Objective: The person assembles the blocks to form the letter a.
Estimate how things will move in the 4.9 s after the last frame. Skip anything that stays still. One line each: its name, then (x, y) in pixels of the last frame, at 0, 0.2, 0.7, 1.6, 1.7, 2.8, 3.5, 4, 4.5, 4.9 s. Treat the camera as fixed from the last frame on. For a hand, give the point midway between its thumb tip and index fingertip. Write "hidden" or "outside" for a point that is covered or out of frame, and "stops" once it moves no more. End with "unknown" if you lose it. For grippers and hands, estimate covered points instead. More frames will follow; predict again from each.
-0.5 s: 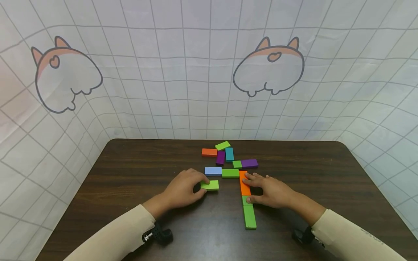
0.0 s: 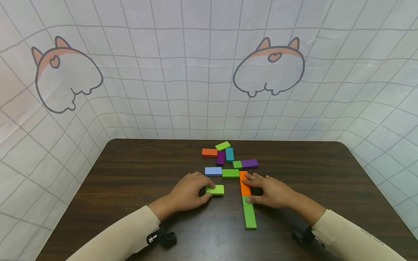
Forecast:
lime green block: (215, 190) (217, 191) (222, 195) (229, 199) (229, 199) stops
left hand: (212, 189) (214, 190) (219, 193) (225, 198) (226, 198) (229, 200) (229, 196) (219, 177) (211, 165) (207, 159)

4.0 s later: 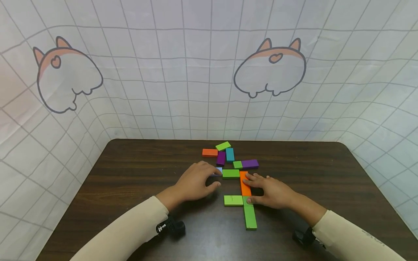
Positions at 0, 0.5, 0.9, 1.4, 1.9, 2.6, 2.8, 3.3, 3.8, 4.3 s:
red-orange block: (210, 152) (210, 152) (210, 152) (210, 152) (210, 153) (205, 154) (203, 155) (201, 158) (199, 159) (196, 161)
left hand: (219, 177) (212, 165) (207, 159) (205, 158) (205, 157) (202, 159) (201, 160) (198, 162) (196, 162) (193, 161)

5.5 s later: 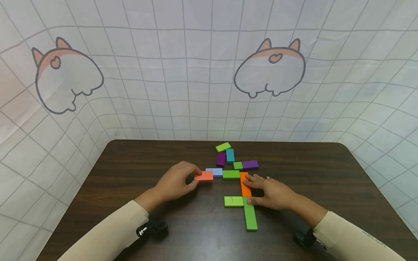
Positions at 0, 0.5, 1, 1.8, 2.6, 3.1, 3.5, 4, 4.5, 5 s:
red-orange block: (204, 176) (208, 186) (210, 196) (213, 201) stops
left hand: (199, 176) (202, 184) (205, 194) (209, 199) (212, 198) (212, 179) (212, 167) (218, 166) (220, 168) (213, 167)

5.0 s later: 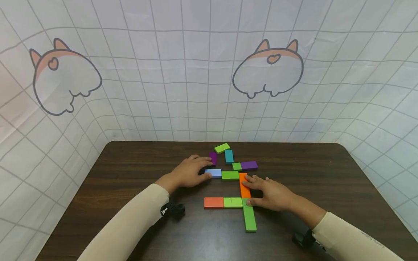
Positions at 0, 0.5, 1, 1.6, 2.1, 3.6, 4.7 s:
dark magenta-purple block: (213, 159) (202, 158) (194, 160) (193, 165) (193, 169) (197, 201) (200, 214)
left hand: (212, 168) (201, 167) (195, 166) (195, 166) (194, 169) (198, 201) (201, 213)

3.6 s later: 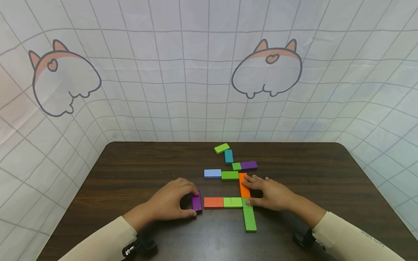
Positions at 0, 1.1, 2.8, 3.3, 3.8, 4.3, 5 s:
dark magenta-purple block: (197, 201) (199, 214) stops
left hand: (197, 201) (200, 214) (207, 169) (214, 164) (217, 161) (221, 160) (214, 162)

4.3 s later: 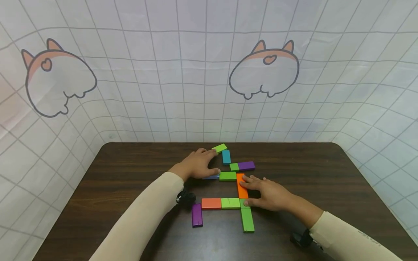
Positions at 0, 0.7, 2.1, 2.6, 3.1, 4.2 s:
lime green block: (219, 149) (214, 150) (195, 163) (188, 165) (187, 168) (194, 193)
left hand: (218, 160) (212, 163) (194, 171) (191, 170) (189, 168) (194, 193)

